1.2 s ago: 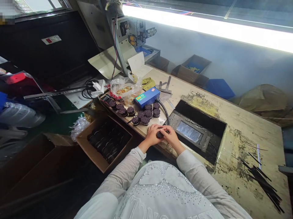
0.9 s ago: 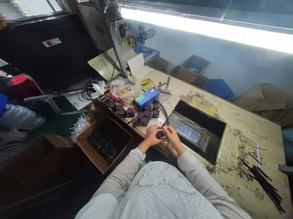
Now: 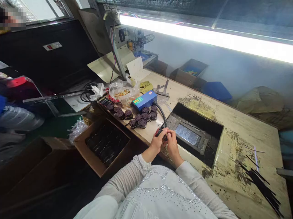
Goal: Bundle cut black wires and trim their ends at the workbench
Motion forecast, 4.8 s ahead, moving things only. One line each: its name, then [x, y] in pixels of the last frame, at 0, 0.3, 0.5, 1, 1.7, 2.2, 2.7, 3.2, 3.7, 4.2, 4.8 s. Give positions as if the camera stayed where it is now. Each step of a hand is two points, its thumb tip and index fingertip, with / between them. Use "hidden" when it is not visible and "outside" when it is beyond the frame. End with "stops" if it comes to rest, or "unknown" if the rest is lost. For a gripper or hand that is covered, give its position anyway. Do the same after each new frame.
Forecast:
bundle of cut black wires: [165, 137] [169, 138] [172, 140] [192, 135] [193, 134] [191, 133] [214, 138] [177, 137] [175, 138] [189, 132] [185, 129]
left hand: [166, 130]/[168, 129] [170, 131]/[171, 130] [173, 132]/[174, 131] [163, 137]/[161, 131] [163, 137]/[162, 132] [162, 137]/[162, 132] [163, 137]/[163, 132] [187, 141]/[184, 133] [185, 138]/[185, 134] [166, 139]/[162, 130] [163, 139]/[162, 132]
right hand: [168, 134]/[166, 133] [173, 133]/[170, 134] [175, 133]/[173, 136] [194, 132]/[195, 135] [192, 132]/[193, 132] [192, 131]/[192, 132] [217, 134]/[221, 139] [185, 135]/[182, 138] [182, 138]/[181, 141] [190, 129]/[192, 132] [184, 128]/[185, 128]

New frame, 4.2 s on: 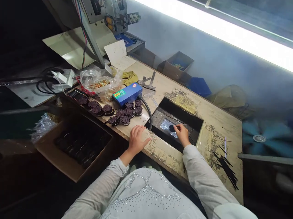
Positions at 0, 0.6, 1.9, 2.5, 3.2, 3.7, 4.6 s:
bundle of cut black wires: [173, 128] [170, 125] [198, 131] [177, 130] [153, 146] [154, 144] [155, 148]
left hand: [150, 138]/[146, 128] [147, 138]/[146, 130] [148, 137]/[147, 130] [165, 145]/[163, 138] [163, 148]/[163, 142] [163, 146]/[162, 142] [164, 151]/[164, 146]
right hand: [174, 126]/[176, 128] [169, 124]/[170, 124] [200, 129]/[201, 133] [181, 127]/[181, 129] [158, 148]/[152, 141] [159, 147]/[152, 142] [160, 149]/[153, 141]

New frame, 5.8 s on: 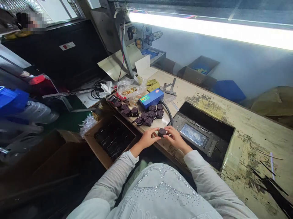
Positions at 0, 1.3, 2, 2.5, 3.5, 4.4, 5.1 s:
bundle of cut black wires: [162, 133] [159, 132] [158, 132] [158, 131] [157, 120] stops
left hand: [160, 138]/[160, 128] [159, 137]/[159, 132] [158, 137]/[158, 135] [157, 135]/[157, 133] [137, 150]/[137, 141] [146, 201]/[142, 198] [114, 185]/[111, 177]
right hand: [164, 135]/[162, 132] [160, 136]/[158, 130] [160, 136]/[158, 133] [159, 134]/[157, 131] [157, 128]/[162, 123] unknown

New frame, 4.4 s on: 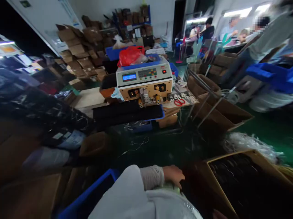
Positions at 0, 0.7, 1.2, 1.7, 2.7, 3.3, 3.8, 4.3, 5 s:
left hand: [182, 191]/[184, 185] [212, 172]/[217, 170] [231, 173]/[237, 166] [144, 139]/[143, 134] [128, 122]/[128, 117] [132, 121]/[130, 117] [129, 121]/[130, 117] [131, 121]/[131, 117] [132, 119]/[133, 118]

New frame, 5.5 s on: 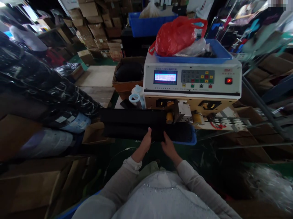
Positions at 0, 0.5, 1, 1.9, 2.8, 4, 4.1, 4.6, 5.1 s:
bundle of cut black wires: [157, 134] [160, 134] [164, 135] [177, 136] outside hidden hidden hidden hidden
left hand: [148, 127]/[156, 128] [155, 133]/[154, 128] [159, 141]/[161, 134] [184, 138]/[182, 137] outside unknown
right hand: [162, 142]/[163, 131] [165, 141]/[166, 131] [171, 147]/[169, 137] [189, 153]/[187, 149] outside unknown

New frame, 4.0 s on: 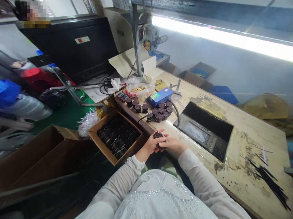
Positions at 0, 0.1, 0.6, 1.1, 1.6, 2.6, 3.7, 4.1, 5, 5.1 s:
bundle of cut black wires: [158, 139] [161, 137] [170, 126] [171, 127] [171, 129] [171, 132] [172, 128] [175, 130] stops
left hand: [165, 139]/[164, 130] [167, 135]/[165, 128] [177, 127]/[170, 120] [176, 129]/[172, 120] [175, 130]/[173, 121] unknown
right hand: [159, 147]/[158, 147] [164, 141]/[163, 141] [172, 134]/[172, 124] [173, 134]/[172, 123] [174, 136]/[173, 121] [177, 139]/[168, 127] [179, 134]/[179, 123] [171, 135]/[171, 125] [176, 141]/[175, 139] [176, 142]/[175, 139]

